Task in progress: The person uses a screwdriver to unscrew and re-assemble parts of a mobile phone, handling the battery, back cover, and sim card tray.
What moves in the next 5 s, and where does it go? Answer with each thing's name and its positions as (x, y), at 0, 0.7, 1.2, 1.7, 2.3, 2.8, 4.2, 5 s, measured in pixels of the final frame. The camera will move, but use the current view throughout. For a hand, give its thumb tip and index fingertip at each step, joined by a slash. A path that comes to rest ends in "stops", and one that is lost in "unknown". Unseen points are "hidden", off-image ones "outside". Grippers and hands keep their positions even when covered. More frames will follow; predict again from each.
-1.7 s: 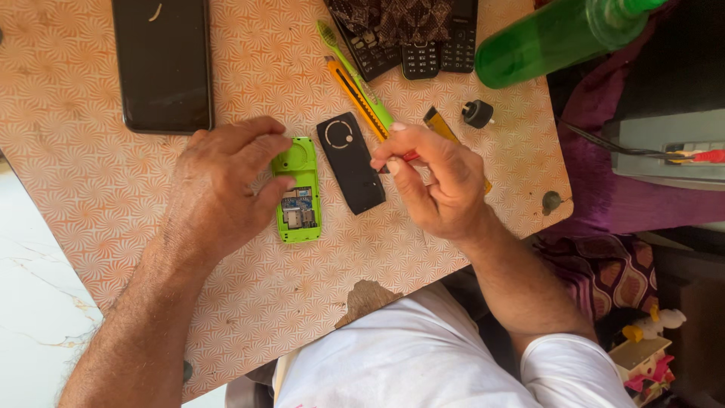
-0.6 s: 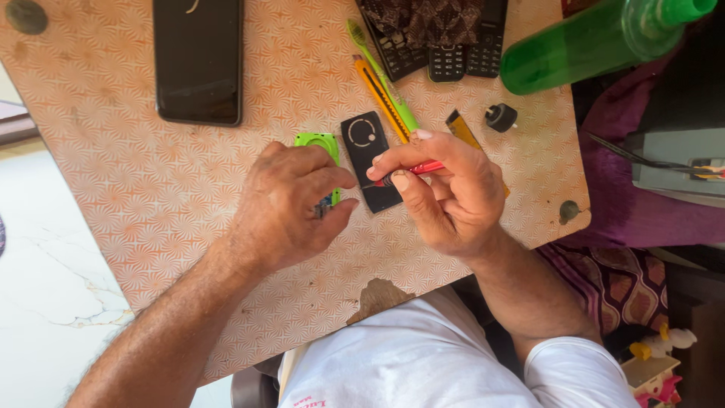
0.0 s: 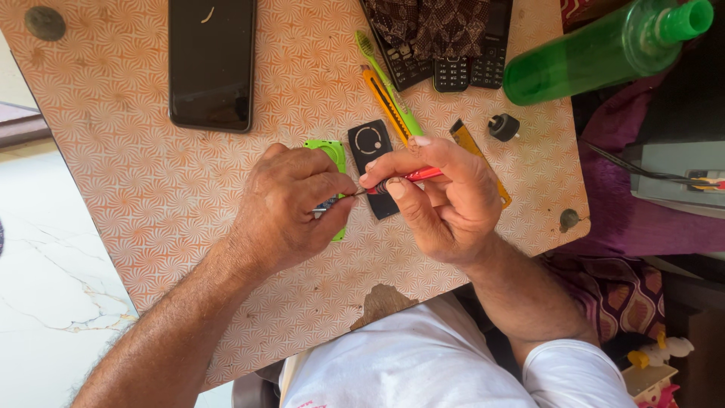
red precision screwdriver: (412, 178) (414, 173) (414, 172) (389, 219) (366, 235) (363, 234) (348, 233) hidden
left hand: (349, 206)/(350, 195) (350, 199)/(344, 191) (347, 206)/(343, 176) (325, 236)/(340, 176) (322, 224)/(337, 171) stops
right hand: (398, 181)/(416, 139) (403, 182)/(439, 132) (402, 183)/(437, 136) (377, 221)/(386, 191) (374, 236)/(382, 224) (370, 234)/(377, 223) (356, 256)/(356, 246) (363, 259)/(351, 250)

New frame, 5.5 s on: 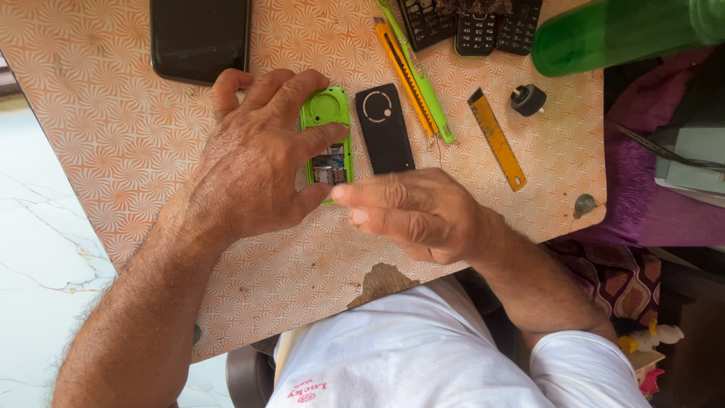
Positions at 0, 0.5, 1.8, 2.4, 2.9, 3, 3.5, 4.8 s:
red precision screwdriver: hidden hidden hidden hidden (364, 201) hidden hidden (481, 153)
right hand: (371, 224)/(362, 214) (361, 233)/(359, 217) (369, 216)/(364, 202) (378, 219)/(367, 207) (372, 220)/(372, 200) (381, 215)/(375, 200) (371, 222)/(365, 212) (470, 155)/(505, 112)

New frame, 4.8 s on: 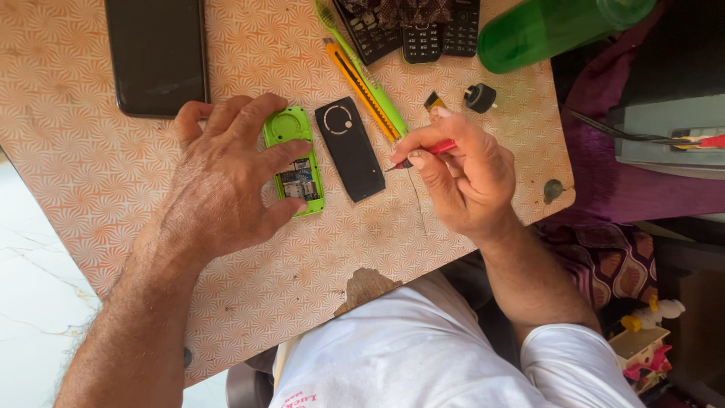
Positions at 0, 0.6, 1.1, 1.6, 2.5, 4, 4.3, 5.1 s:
red precision screwdriver: (426, 153) (412, 156) (408, 153) (392, 135) (380, 138) (364, 147) (367, 146) (357, 191)
left hand: (294, 210)/(303, 152) (295, 211)/(304, 152) (295, 210)/(306, 152) (324, 185)/(312, 159) (310, 179)/(302, 173) (307, 181)/(297, 177) (306, 179)/(298, 177) (285, 199)/(300, 158)
right hand: (420, 156)/(438, 112) (398, 158)/(408, 129) (393, 153)/(402, 128) (395, 131)/(426, 83) (384, 134)/(414, 89) (338, 119)/(378, 45) (346, 131)/(386, 69) (357, 197)/(372, 155)

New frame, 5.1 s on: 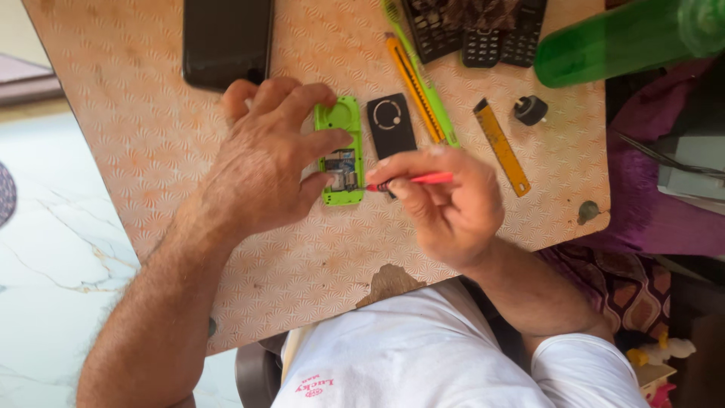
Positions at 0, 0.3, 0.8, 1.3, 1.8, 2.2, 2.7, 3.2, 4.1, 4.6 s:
red precision screwdriver: (408, 181) (350, 214) (337, 216) (331, 218) (317, 217) (317, 215) (350, 213) hidden hidden hidden
right hand: (404, 188)/(431, 147) (359, 217)/(370, 202) (347, 220)/(354, 212) (338, 219)/(342, 210) (319, 227)/(318, 216) (337, 216)/(316, 208) (333, 226)/(309, 222) (332, 226)/(300, 222) (348, 224)/(319, 223) (335, 240)/(307, 233)

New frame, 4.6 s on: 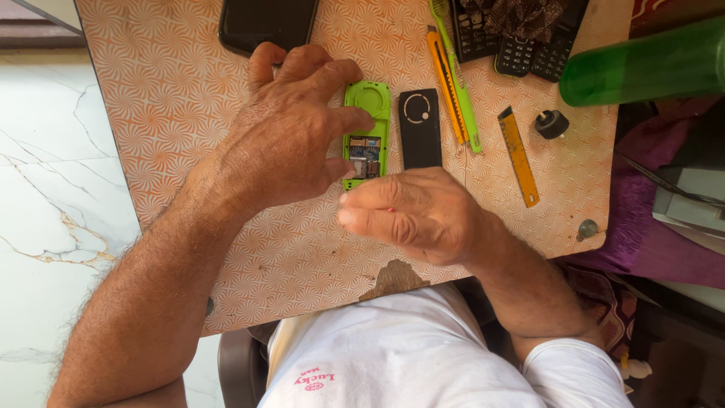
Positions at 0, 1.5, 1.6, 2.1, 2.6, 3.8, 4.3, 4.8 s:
right hand: (362, 226)/(342, 215) (371, 209)/(355, 193) (362, 209)/(348, 197) (362, 203)/(345, 190) (363, 201)/(347, 184) (368, 209)/(355, 191) (350, 215)/(341, 199) (345, 224)/(350, 202)

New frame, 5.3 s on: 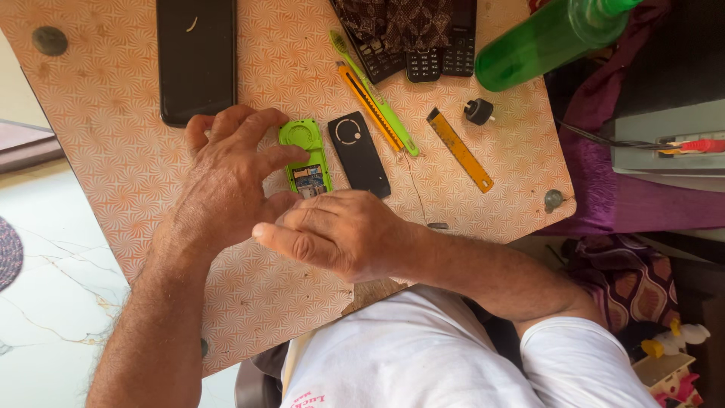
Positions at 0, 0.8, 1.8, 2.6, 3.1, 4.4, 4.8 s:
green and black keypad phone: (305, 162) (301, 169) (300, 151) (273, 157) (287, 166) (329, 121) (295, 203)
red precision screwdriver: hidden (300, 214) (406, 159) (416, 144) stops
black phone back cover: (359, 155) (359, 155) (359, 155) (357, 130) (354, 178) hidden hidden
left hand: (293, 208)/(302, 160) (286, 203)/(298, 165) (320, 169)/(262, 99) (229, 138)/(316, 134) (278, 182)/(323, 147) (309, 184)/(319, 153) (318, 183)/(321, 149)
right hand: (283, 244)/(254, 230) (340, 247)/(346, 236) (394, 185)/(406, 176) (370, 161)/(377, 145) (352, 164)/(365, 124) (197, 191)/(147, 122) (184, 166)/(162, 91)

